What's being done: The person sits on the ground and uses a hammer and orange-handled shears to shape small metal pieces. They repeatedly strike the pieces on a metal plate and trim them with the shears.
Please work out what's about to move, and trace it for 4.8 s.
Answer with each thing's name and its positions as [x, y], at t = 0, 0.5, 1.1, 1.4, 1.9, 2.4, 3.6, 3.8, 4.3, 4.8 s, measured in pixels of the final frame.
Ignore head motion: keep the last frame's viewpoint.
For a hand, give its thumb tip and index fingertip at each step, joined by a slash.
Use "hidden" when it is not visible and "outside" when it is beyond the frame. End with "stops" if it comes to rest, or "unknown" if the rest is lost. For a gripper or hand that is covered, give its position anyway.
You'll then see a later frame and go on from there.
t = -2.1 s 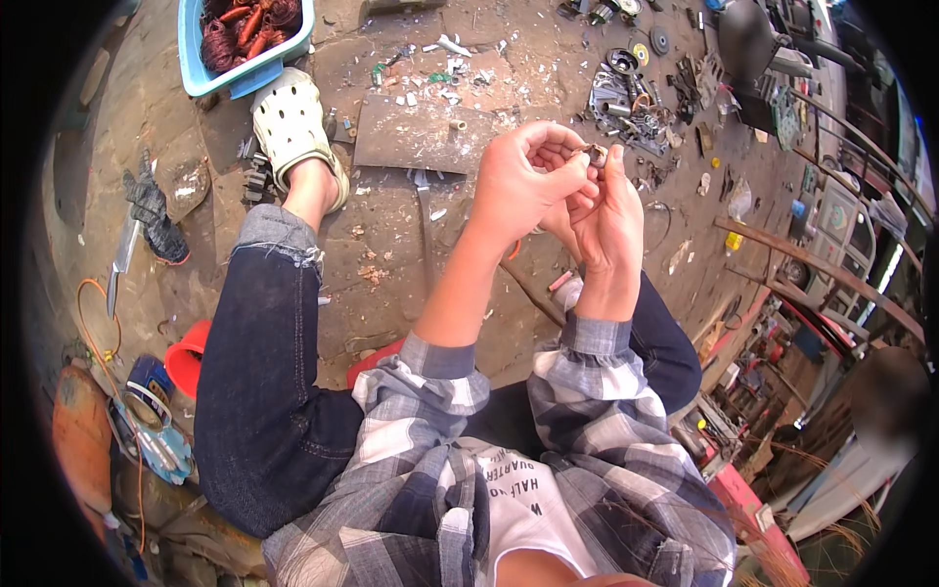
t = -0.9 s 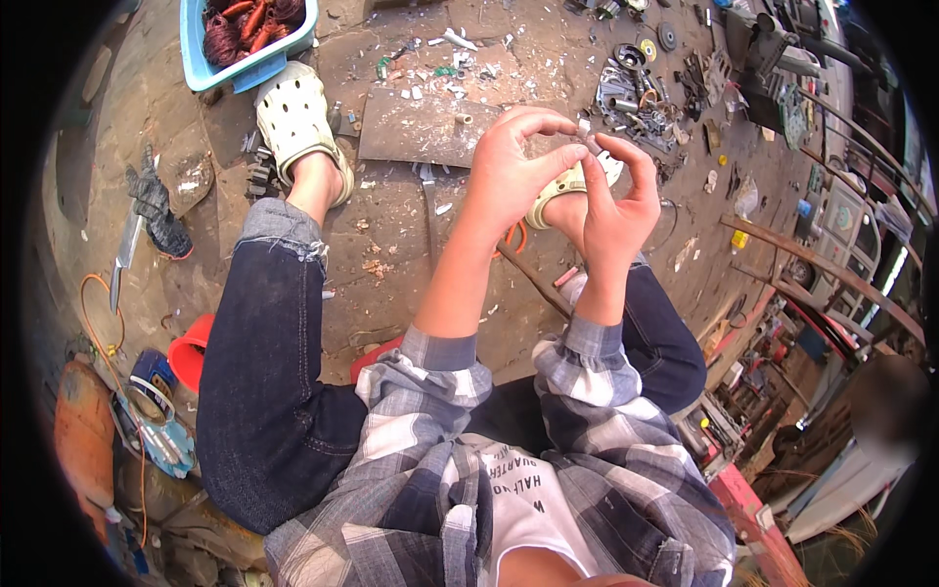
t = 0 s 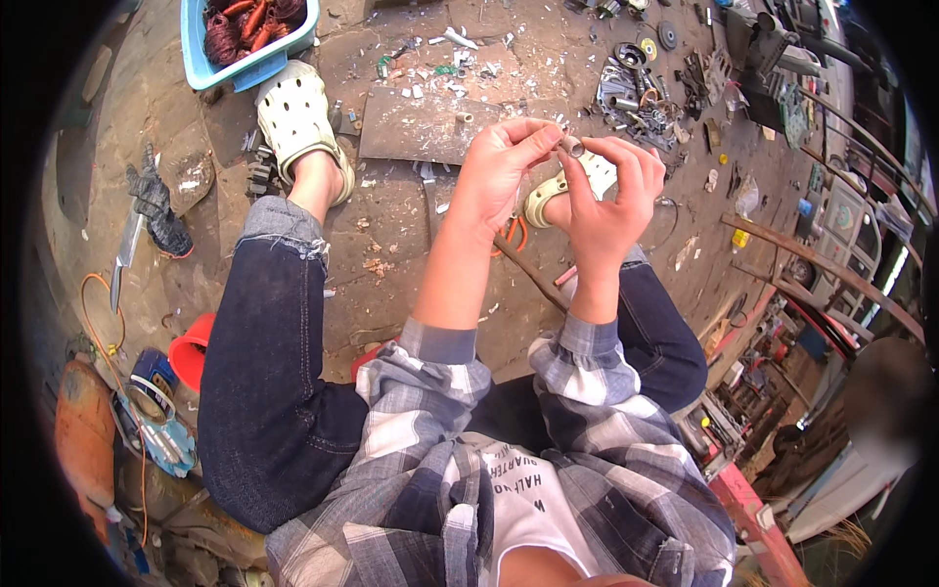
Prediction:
wooden-handled hammer: [528, 269] [528, 269] [528, 269] [528, 269] [528, 269] [528, 269] [490, 235] [486, 235] [477, 259] [507, 218]
small metal sleeve: [574, 147] [554, 139] [551, 144] [565, 142] [545, 143] [476, 156] [467, 139] stops
small metal sleeve: [563, 131] [552, 130] [541, 130] [551, 131] [528, 132] [439, 154] [435, 135] stops
left hand: [553, 130]/[562, 130] [532, 129]/[540, 127] [535, 144]/[535, 137] [545, 148]/[542, 140] [523, 132]/[521, 123] [440, 148]/[438, 149] [445, 162]/[438, 157] [473, 153]/[462, 141] [463, 150]/[457, 139] [467, 148]/[461, 133]
right hand: [569, 157]/[587, 145] [566, 149]/[554, 141] [550, 150]/[551, 138] [557, 155]/[575, 142] [540, 155]/[551, 145] [476, 161]/[482, 155] [487, 209]/[507, 217] [474, 226]/[483, 246] [479, 224]/[471, 238] [507, 209]/[497, 231]

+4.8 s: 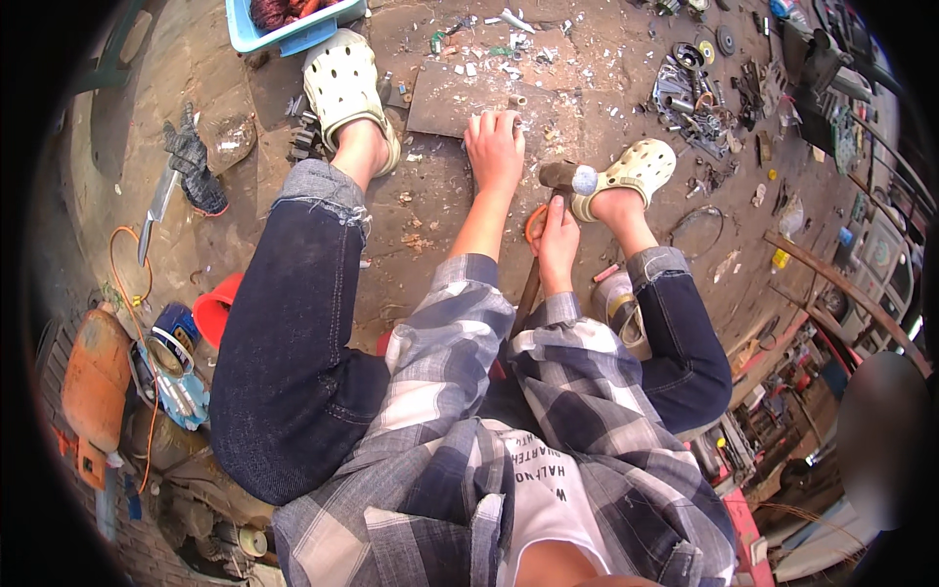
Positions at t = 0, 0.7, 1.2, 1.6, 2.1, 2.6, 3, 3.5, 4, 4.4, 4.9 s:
wooden-handled hammer: [558, 205] [552, 201] [554, 199] [561, 188] [549, 174] [539, 166] [557, 165] [563, 174] [571, 181] [574, 186] [540, 209]
left hand: [519, 132]/[514, 116] [530, 142]/[518, 130] [531, 137]/[530, 125] [524, 135]/[524, 121] [491, 128]/[491, 117] [468, 126]/[468, 113] [464, 129]/[461, 118] [455, 127]/[452, 115] [459, 126]/[458, 111] [512, 132]/[515, 117] [537, 134]/[528, 123]
right hand: [555, 198]/[542, 220] [560, 200]/[539, 215] [559, 196]/[543, 214] [572, 186]/[552, 204] [565, 174]/[540, 192] [543, 166]/[527, 181] [571, 165]/[550, 179] [595, 172]/[563, 183] [591, 187]/[563, 190] [588, 190]/[558, 203] [551, 206]/[526, 228]

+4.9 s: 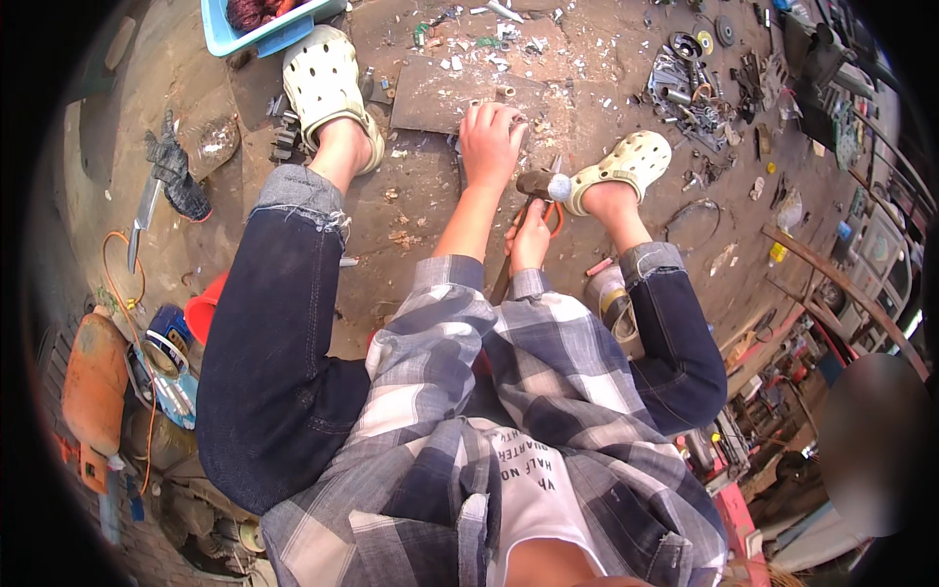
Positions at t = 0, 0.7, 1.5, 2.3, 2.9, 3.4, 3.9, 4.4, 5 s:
wooden-handled hammer: [528, 205] [593, 237] stops
orange-handled shears: [547, 210] [543, 201] [533, 189] [531, 217] [591, 537] [579, 540] [583, 557] [581, 548] [578, 543]
small metal sleeve: [518, 120] [590, 133] [487, 163] [590, 348] [565, 549] [555, 565] [532, 544] [541, 560] [535, 546]
left hand: [525, 126]/[515, 115] [572, 131]/[565, 113] [468, 150]/[461, 133] [520, 237]/[518, 218] [515, 426]/[527, 413] [505, 437]/[523, 456] [477, 413]/[496, 409] [493, 432]/[504, 434] [480, 412]/[505, 418]
right hand: [542, 200]/[516, 223] [565, 196]/[568, 209] [520, 201]/[535, 198] [591, 173]/[606, 154] [652, 484]/[561, 518] [647, 481]/[552, 526] [652, 492]/[563, 547] [650, 483]/[561, 539] [651, 483]/[556, 529]

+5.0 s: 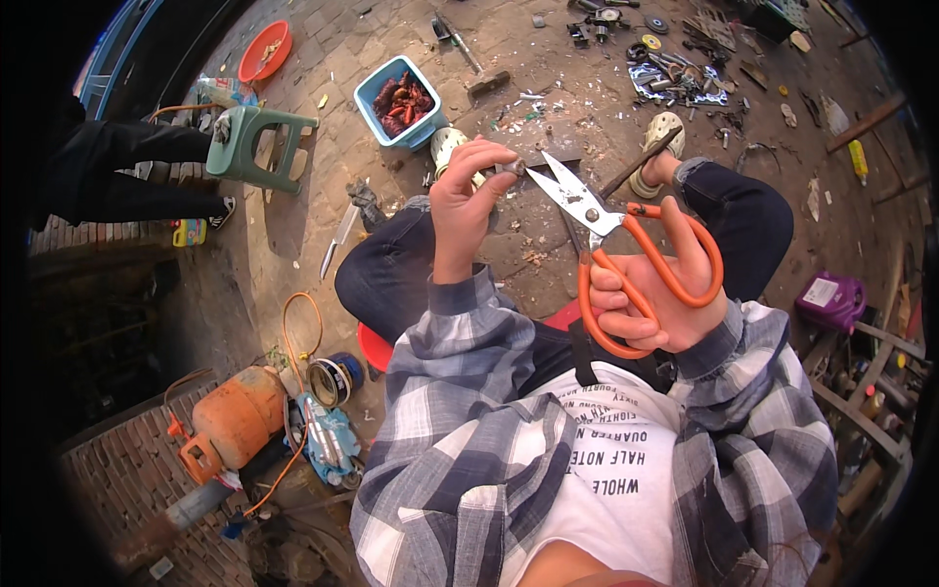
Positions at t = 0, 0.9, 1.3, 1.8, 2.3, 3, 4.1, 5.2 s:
orange-handled shears: [609, 230] [602, 233] [598, 234] [596, 240] [599, 234] [588, 232] [583, 231] [579, 237]
small metal sleeve: [515, 167] [512, 167] [515, 169] [519, 182] [524, 178] [518, 180] [527, 186] [530, 184]
left hand: [510, 177]/[511, 158] [506, 177]/[508, 159] [509, 176]/[512, 163] [514, 186]/[519, 172] [524, 190]/[521, 170] [523, 189]/[526, 171] [521, 191]/[525, 178] [525, 195]/[530, 177]
right hand: [676, 188]/[618, 282] [665, 192]/[613, 286] [658, 195]/[605, 288] [650, 201]/[607, 293] [657, 194]/[602, 285] [643, 195]/[587, 281] [634, 192]/[582, 275] [633, 197]/[570, 281]

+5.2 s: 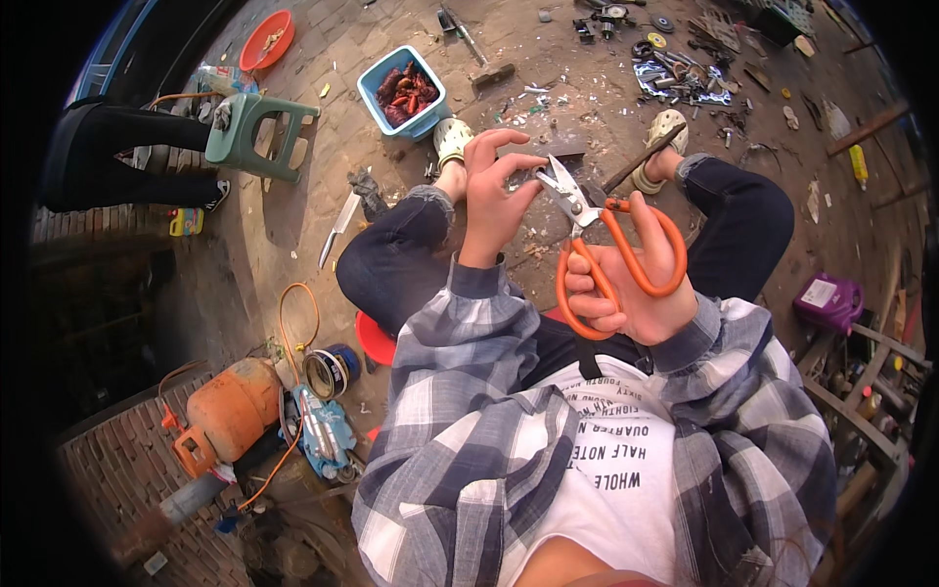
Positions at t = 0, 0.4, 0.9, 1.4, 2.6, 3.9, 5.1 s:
right hand: [644, 187]/[580, 269] [641, 190]/[581, 271] [651, 186]/[592, 266] [632, 185]/[578, 266] [646, 191]/[587, 276] [634, 196]/[570, 273] [620, 182]/[566, 252]

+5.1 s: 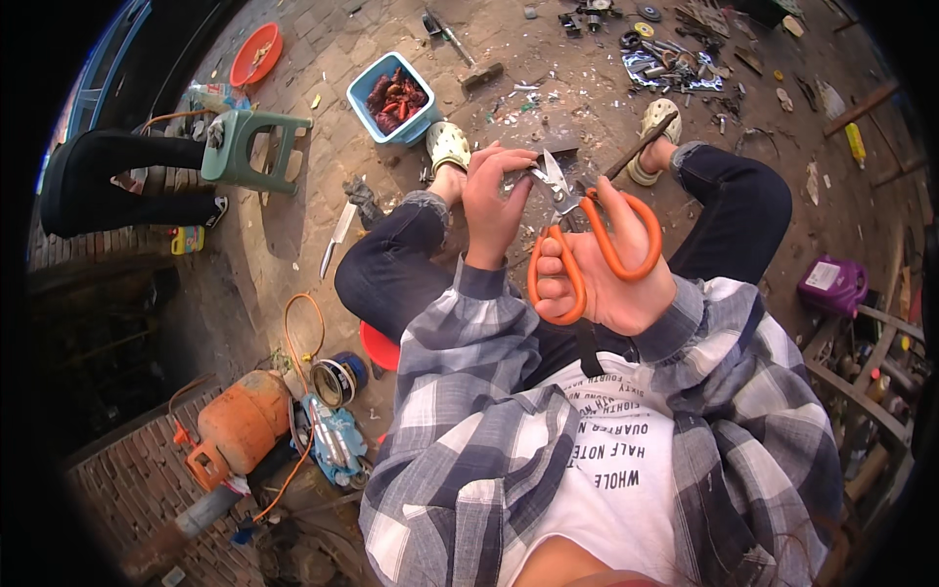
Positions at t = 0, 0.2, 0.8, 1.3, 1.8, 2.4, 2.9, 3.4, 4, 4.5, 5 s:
orange-handled shears: [577, 217] [570, 219] [573, 218] [575, 219] [576, 226] [600, 178] [599, 148] [604, 151] [638, 149] [638, 148] [639, 140]
small metal sleeve: [531, 170] [525, 166] [526, 169] [540, 171] [528, 169] [505, 159] [523, 165] [523, 162] [529, 157] [549, 158] [563, 165]
left hand: [526, 176]/[526, 162] [525, 176]/[523, 160] [526, 177]/[525, 161] [535, 181]/[535, 169] [528, 176]/[524, 161] [497, 164]/[495, 149] [521, 172]/[510, 152] [518, 169]/[511, 148] [523, 166]/[522, 152] [555, 169]/[539, 143] [557, 175]/[545, 145]
right hand: [611, 179]/[558, 253] [607, 183]/[546, 259] [606, 181]/[553, 255] [602, 185]/[547, 254] [607, 191]/[552, 261] [552, 202]/[561, 209] [543, 172]/[564, 164] [546, 175]/[569, 165] [573, 154]/[594, 154] [582, 164]/[595, 160] [581, 158]/[598, 155]

